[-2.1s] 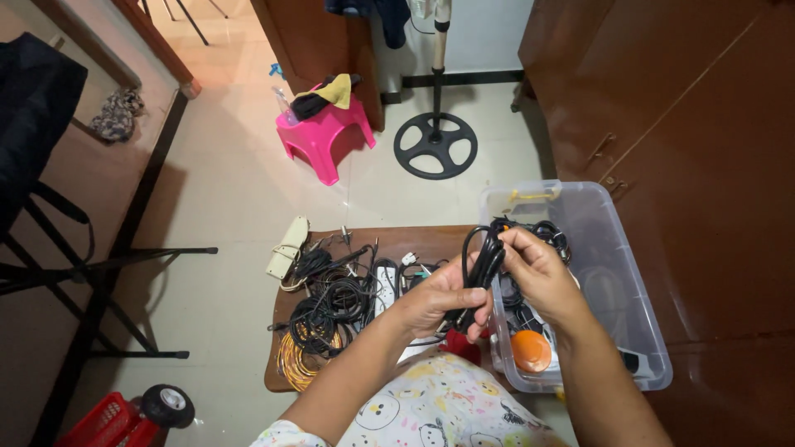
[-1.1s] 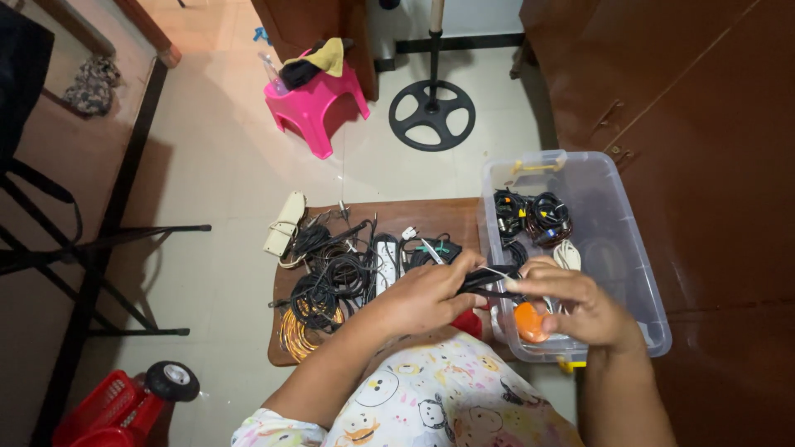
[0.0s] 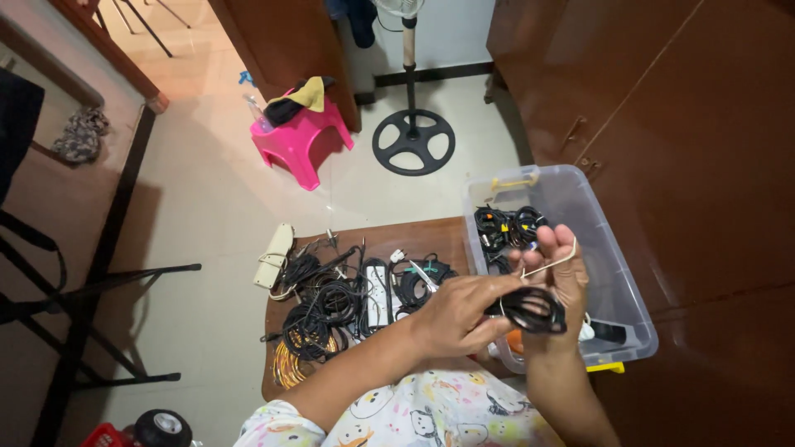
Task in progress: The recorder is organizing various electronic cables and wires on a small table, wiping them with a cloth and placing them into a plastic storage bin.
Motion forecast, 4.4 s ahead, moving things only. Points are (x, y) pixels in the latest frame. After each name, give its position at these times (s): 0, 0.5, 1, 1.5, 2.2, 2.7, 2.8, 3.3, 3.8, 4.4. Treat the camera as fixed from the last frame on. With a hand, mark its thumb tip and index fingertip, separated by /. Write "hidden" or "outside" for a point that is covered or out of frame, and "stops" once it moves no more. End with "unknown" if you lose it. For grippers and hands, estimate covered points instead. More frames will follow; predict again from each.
small bundled black cable: (519, 309) (497, 271) (483, 280) (451, 263) (447, 253) (544, 288) (540, 285) (530, 266) (520, 273) (498, 267)
pale rubber band: (548, 264) (519, 272) (475, 280) (454, 259) (444, 254) hidden hidden hidden hidden hidden
left hand: (508, 321)/(518, 280) (491, 290)/(486, 253) (488, 298)/(474, 250) (447, 252)/(450, 230) (450, 246)/(455, 246) (394, 338)/(386, 332) (387, 354)/(378, 348) (376, 382)/(365, 382) stops
right hand: (570, 254)/(563, 237) (499, 278)/(520, 239) (505, 280)/(509, 246) (461, 301)/(459, 271) (459, 292)/(462, 263) (547, 285)/(545, 283) (544, 287)/(542, 286) (530, 265)/(532, 259) (523, 275)/(528, 270) (500, 269)/(505, 264)

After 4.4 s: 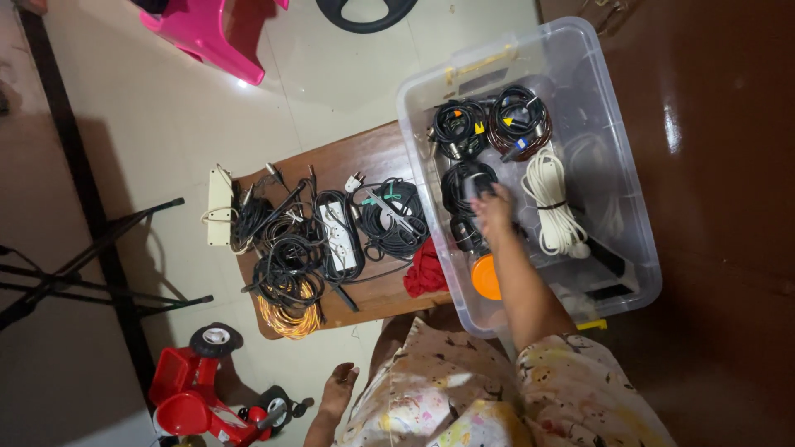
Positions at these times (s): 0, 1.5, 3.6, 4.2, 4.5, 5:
small bundled black cable: (481, 189) (506, 183) hidden hidden hidden hidden
black marker-like stick: (345, 299) (345, 299) (343, 301) (248, 408) outside (231, 436)
left hand: (359, 363)/(356, 359) (364, 369)/(361, 365) outside (248, 427)/(249, 407) outside/(166, 430) outside/(173, 445)
right hand: (482, 194)/(490, 182) (515, 207)/(516, 199) (359, 324)/(362, 316) (292, 418)/(289, 406) outside (278, 408)/(267, 409)

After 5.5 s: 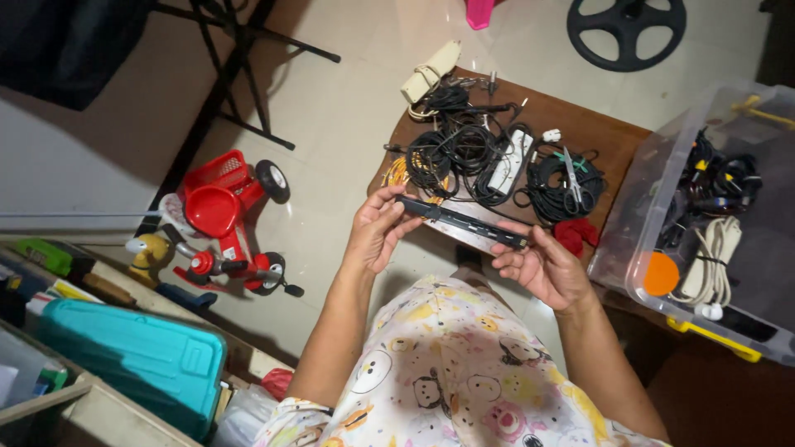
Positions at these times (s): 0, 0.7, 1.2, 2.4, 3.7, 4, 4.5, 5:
black marker-like stick: (462, 222) (465, 223) (465, 222) (445, 274) (451, 261) stops
left hand: (400, 204)/(403, 189) (399, 202)/(401, 200) (388, 196)/(412, 200) (398, 267)/(400, 266) (399, 260)/(402, 252) stops
right hand: (541, 228)/(502, 227) (536, 226)/(504, 229) (536, 226)/(516, 225) (500, 263)/(490, 260) (508, 255)/(497, 245) (513, 253)/(504, 238) (512, 249)/(503, 246) (514, 251)/(505, 260)

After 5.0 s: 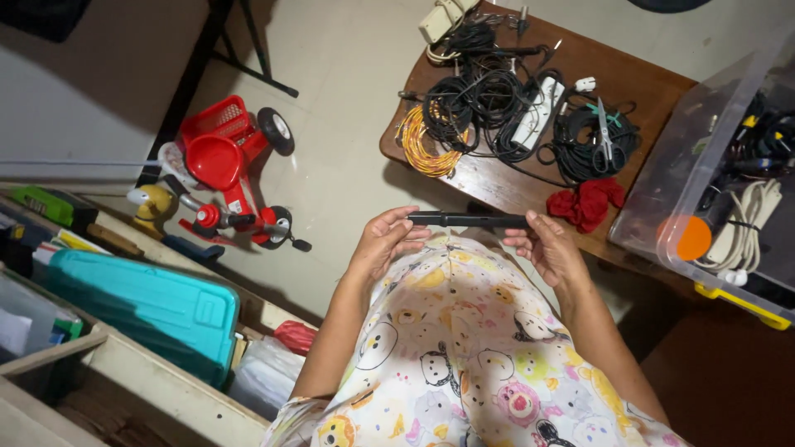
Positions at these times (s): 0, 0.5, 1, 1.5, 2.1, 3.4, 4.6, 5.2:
black marker-like stick: (468, 220) (466, 215) (527, 188) (508, 137) (592, 106) (589, 74) stops
left hand: (409, 223)/(417, 210) (400, 225)/(401, 206) (371, 214)/(367, 193) (387, 229)/(385, 209) (392, 225)/(388, 212) (415, 236)/(405, 227) (388, 256)/(379, 243) (373, 288)/(374, 278)
right hand: (532, 213)/(521, 222) (527, 218)/(517, 213) (545, 211)/(537, 210) (523, 171)/(516, 169) (586, 142)/(590, 132) (587, 119)/(587, 115) (509, 207)/(506, 199) (481, 121)/(485, 100)

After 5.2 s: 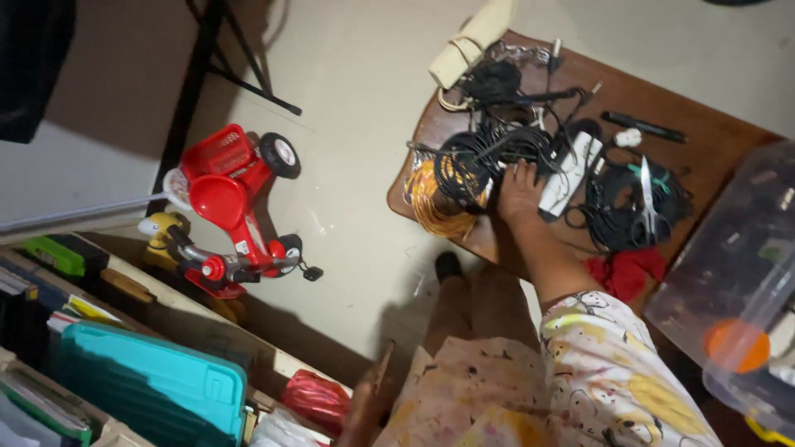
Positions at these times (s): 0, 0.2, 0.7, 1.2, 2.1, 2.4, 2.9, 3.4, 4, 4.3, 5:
long dark cable with metal plug: (528, 168) (528, 168) (510, 182) (463, 199) (766, 248) outside (757, 307) (775, 355) (667, 378) (611, 367) (504, 253)
left hand: (388, 374)/(389, 357) (393, 378)/(400, 372) (387, 355)/(386, 346) (402, 376)/(394, 363) (394, 324)/(386, 307) (441, 288)/(437, 265) (535, 240)/(525, 225) (600, 158)/(616, 134) (624, 374)/(662, 346) (618, 342)/(636, 335) (433, 244)/(466, 206)
right hand: (506, 185)/(511, 162) (508, 190)/(512, 168) (503, 190)/(506, 177) (448, 215)/(457, 195) outside outside outside outside (661, 401)/(651, 385) (604, 387)/(587, 370) (646, 372)/(628, 358)

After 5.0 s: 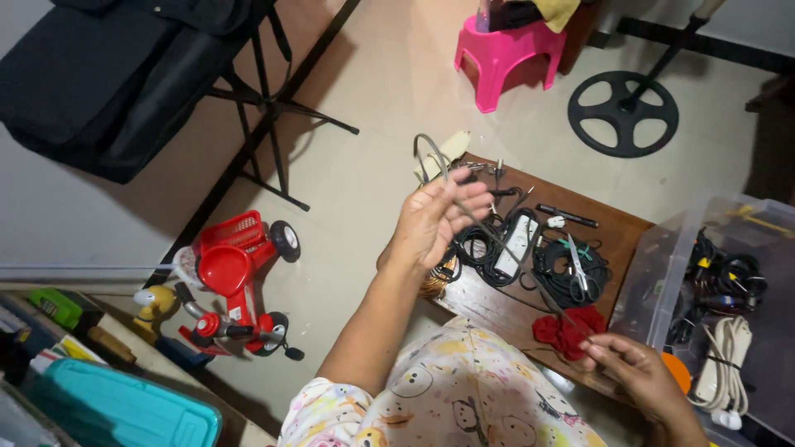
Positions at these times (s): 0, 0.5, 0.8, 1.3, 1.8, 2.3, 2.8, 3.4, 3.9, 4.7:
long dark cable with metal plug: (484, 227) (477, 209) (520, 269) (533, 263) (608, 244) (424, 306) (366, 246) (430, 249) (473, 288) (479, 223)
red cloth: (568, 332) (568, 332) (568, 332) (568, 332) (568, 332) (568, 332) (568, 332) (605, 313) (562, 323) (712, 274)
left hand: (447, 181)/(464, 169) (410, 176)/(428, 166) (491, 223)/(498, 195) (505, 259)/(512, 232) (417, 294)/(424, 283) (329, 317)/(329, 318) (348, 277)/(340, 270) (412, 244)/(412, 232) (445, 252)/(452, 243) (477, 227)/(475, 206)
right hand: (596, 349)/(584, 346) (599, 337)/(589, 338) (565, 289)/(545, 284) (572, 270)/(535, 236) (759, 210)/(752, 193) (711, 222)/(703, 201) (621, 249)/(626, 234) (594, 314)/(592, 311) (546, 332)/(554, 340) (707, 300)/(675, 264)

